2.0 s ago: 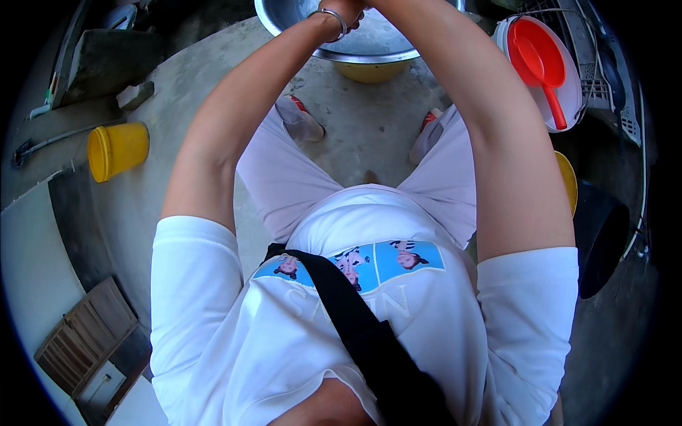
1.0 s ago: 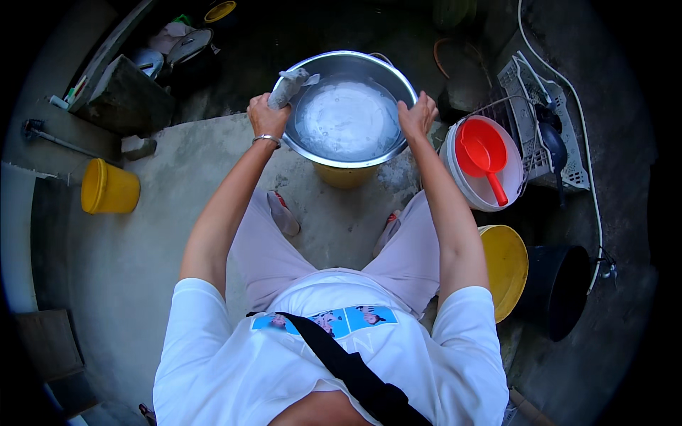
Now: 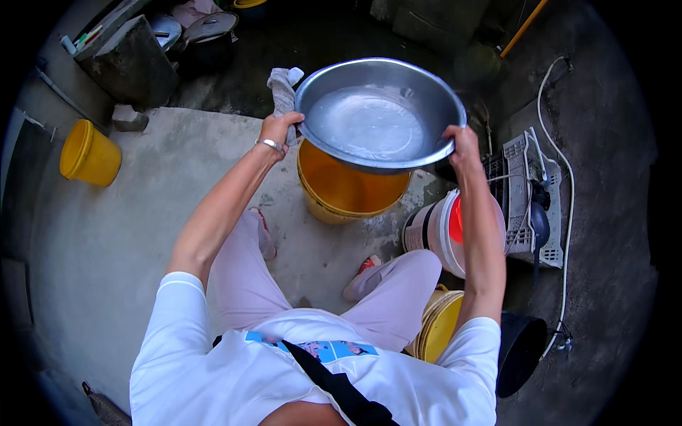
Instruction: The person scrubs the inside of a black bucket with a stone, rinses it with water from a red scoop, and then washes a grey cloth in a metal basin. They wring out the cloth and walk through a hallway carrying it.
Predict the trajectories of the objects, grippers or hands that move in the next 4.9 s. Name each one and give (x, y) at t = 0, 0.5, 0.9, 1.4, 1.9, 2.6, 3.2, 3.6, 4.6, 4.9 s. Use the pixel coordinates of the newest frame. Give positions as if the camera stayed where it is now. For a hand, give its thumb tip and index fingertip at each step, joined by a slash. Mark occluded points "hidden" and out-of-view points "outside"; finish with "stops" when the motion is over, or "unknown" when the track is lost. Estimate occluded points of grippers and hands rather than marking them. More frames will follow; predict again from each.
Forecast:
metal basin: (380, 114) (491, 36) (479, 99) (417, 43) (361, 45) (350, 163) (346, 173) stops
grey cloth: (283, 94) (282, 91) (240, 139) (213, 164) (195, 173) (234, 193) (290, 255) (292, 245) (266, 230) (256, 231)
left hand: (301, 115)/(301, 114) (292, 111)/(287, 106) (253, 153)/(252, 146) (226, 172)/(229, 166) (207, 171)/(213, 170) (249, 195)/(250, 190) (298, 259)/(295, 260) (283, 244)/(280, 240) (241, 228)/(247, 230) (218, 222)/(225, 224)
right hand: (445, 132)/(446, 123) (481, 43)/(475, 16) (503, 111)/(513, 87) (457, 69)/(434, 46) (426, 59)/(431, 39) (368, 212)/(368, 213) (286, 231)/(287, 233) (281, 240)/(286, 232) (295, 226)/(292, 225) (293, 221)/(291, 216)

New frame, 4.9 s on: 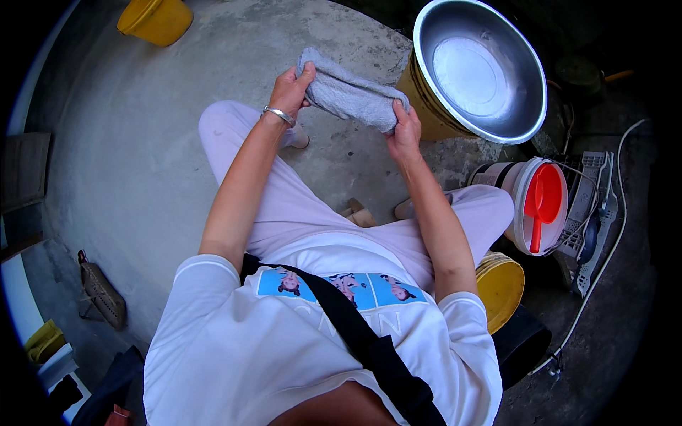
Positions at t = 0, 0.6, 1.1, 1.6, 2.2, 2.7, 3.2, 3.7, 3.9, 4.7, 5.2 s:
grey cloth: (352, 94) (344, 95) (323, 96) (322, 108) (356, 96) (374, 58) (328, 127) (309, 135) (327, 140) (382, 171) (355, 123)
left hand: (314, 67)/(318, 75) (337, 115)/(336, 121) (349, 93)/(354, 70) (338, 110)/(341, 78) (315, 99)/(332, 95) (308, 106)/(310, 106) (354, 127)/(360, 127) (353, 112)/(354, 99) (366, 112)/(365, 95) (401, 203)/(410, 186) (390, 114)/(393, 92)
right hand: (397, 100)/(394, 96) (332, 98)/(332, 71) (300, 165)/(281, 143) (374, 81)/(366, 82) (434, 32)/(407, 20) outside (278, 187)/(266, 158) (358, 52)/(323, 45) (360, 47)/(337, 51) (360, 76)/(357, 75) (360, 74)/(362, 75)

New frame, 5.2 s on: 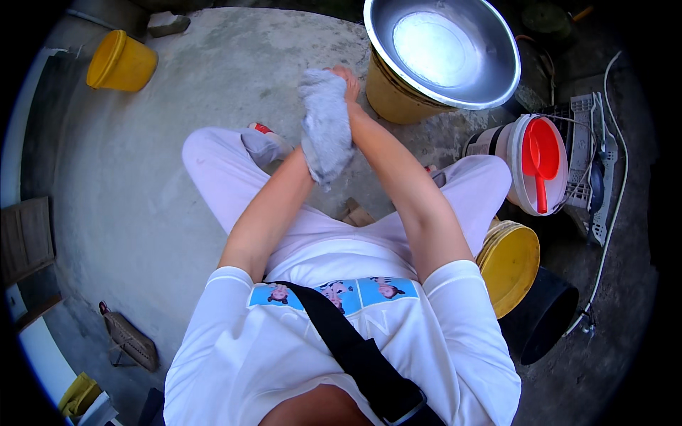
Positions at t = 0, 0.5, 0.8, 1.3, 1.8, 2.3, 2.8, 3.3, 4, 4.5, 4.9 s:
grey cloth: (325, 126) (300, 97) (321, 114) (319, 134) (331, 136) (340, 144) (342, 144) (349, 131) (345, 138) (338, 104) (315, 95)
left hand: (358, 108)/(354, 85) (361, 90)/(362, 63) (283, 38)/(310, 26) (296, 42)/(255, 29) (252, 42)/(297, 11) (249, 49)/(317, 5) (268, 47)/(330, 11) (328, 69)/(339, 46) (339, 81)/(357, 57) (274, 66)/(304, 71) (195, 57)/(216, 49)
right hand: (321, 76)/(324, 76) (332, 72)/(309, 62) (337, 75)/(318, 61) (301, 95)/(294, 89) (313, 68)/(297, 54) (347, 69)/(322, 50) (343, 73)/(318, 53) (323, 87)/(314, 72) (302, 96)/(300, 69) (324, 100)/(321, 69) (357, 106)/(357, 79)

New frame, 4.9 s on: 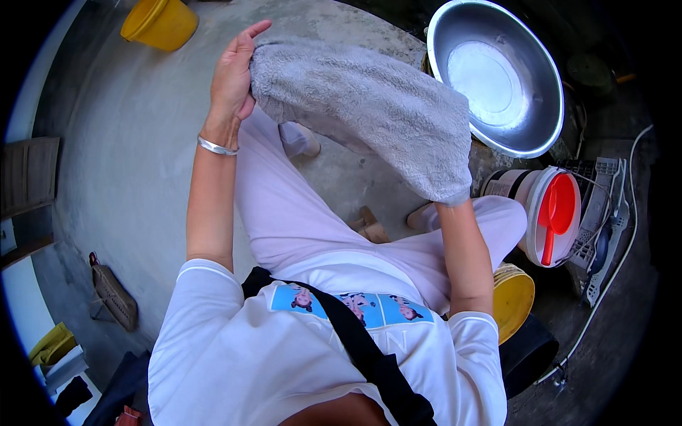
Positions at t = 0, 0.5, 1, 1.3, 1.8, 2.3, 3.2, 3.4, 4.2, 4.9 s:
grey cloth: (368, 106) (378, 122) (340, 125) (312, 142) (353, 176) (391, 118) (342, 124) (355, 116) (370, 111) (319, 146)
left hand: (249, 33)/(273, 29) (277, 56)/(284, 63) (293, 88)/(319, 87) (312, 78)/(363, 86) (363, 146)/(375, 150) (366, 122)/(373, 102) (295, 49)/(297, 48) (264, 42)/(263, 43) (255, 42)/(268, 63) (347, 120)/(344, 90)
right hand: (406, 128)/(412, 100) (424, 135)/(424, 111) (341, 146)/(327, 95) (357, 128)/(365, 79) (378, 132)/(373, 133) (397, 112)/(410, 105) (417, 161)/(425, 151) (436, 145)/(439, 143) (490, 103)/(482, 97) (328, 240)/(312, 224)

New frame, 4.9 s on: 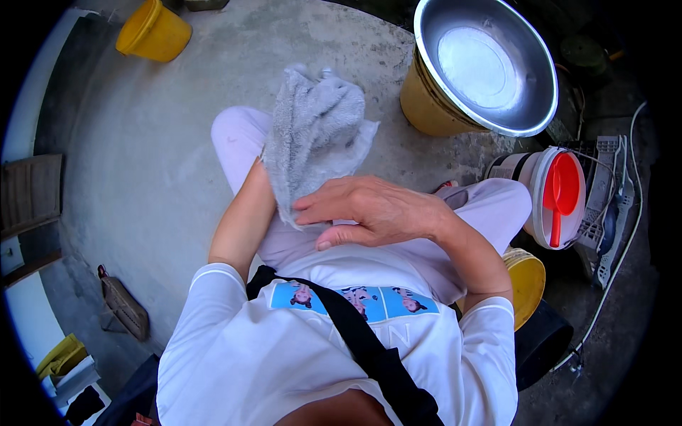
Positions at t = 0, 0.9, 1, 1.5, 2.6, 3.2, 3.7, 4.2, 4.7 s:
metal basin: (486, 64) (486, 64) (486, 64) (486, 64) (486, 64) (486, 64) (487, 54) (480, 4) outside
grey cloth: (315, 136) (341, 95) (341, 95) (204, 65) (275, 91) (304, 101) (316, 80) (180, 89) (135, 144)
left hand: (341, 110)/(335, 80) (322, 101)/(318, 73) (323, 99)/(319, 71) (223, 54)/(221, 45) (270, 90)/(269, 85) (295, 105)/(288, 101) (307, 79)/(295, 83) (180, 86)/(176, 97) (129, 144)/(129, 154)
right hand: (327, 224)/(311, 209) (440, 98)/(434, 94) (438, 100)/(432, 94) (521, 154)/(520, 149) (505, 181)/(505, 185) (507, 181)/(510, 164) (518, 126)/(511, 138) (517, 86)/(519, 90) outside

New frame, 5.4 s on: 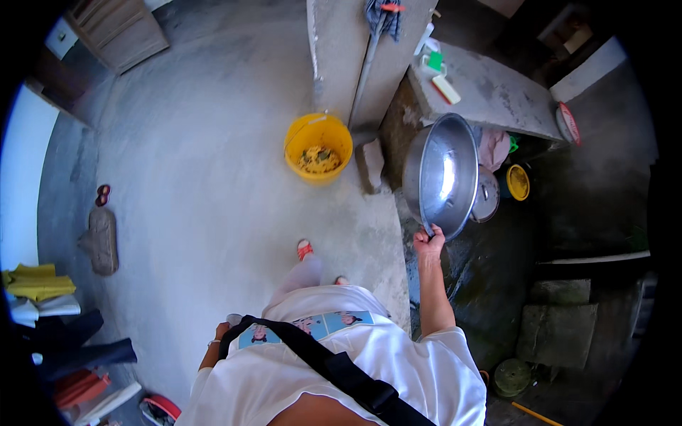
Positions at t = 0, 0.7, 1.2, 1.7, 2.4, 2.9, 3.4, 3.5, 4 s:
metal basin: (442, 177) (482, 98) (493, 77) (462, 59) hidden hidden hidden hidden hidden
grey cloth: (233, 319) (237, 269) (280, 257) (282, 268) (293, 304) (211, 269) (199, 179) (196, 168) (184, 126)
left hand: (236, 326)/(231, 326) (237, 272)/(233, 275) (279, 265)/(272, 273) (287, 272)/(279, 278) (300, 307)/(296, 313) (217, 268)/(223, 271) (207, 183)/(207, 184) (207, 176)/(205, 177) (202, 133)/(208, 130)
right hand: (434, 225)/(431, 227) (474, 132)/(472, 133) (482, 96)/(479, 94) (485, 96)/(481, 93) (408, 94)/(397, 103) (285, 145)/(281, 159) (206, 180)/(212, 182) (199, 166)/(206, 169) (175, 130)/(177, 129)

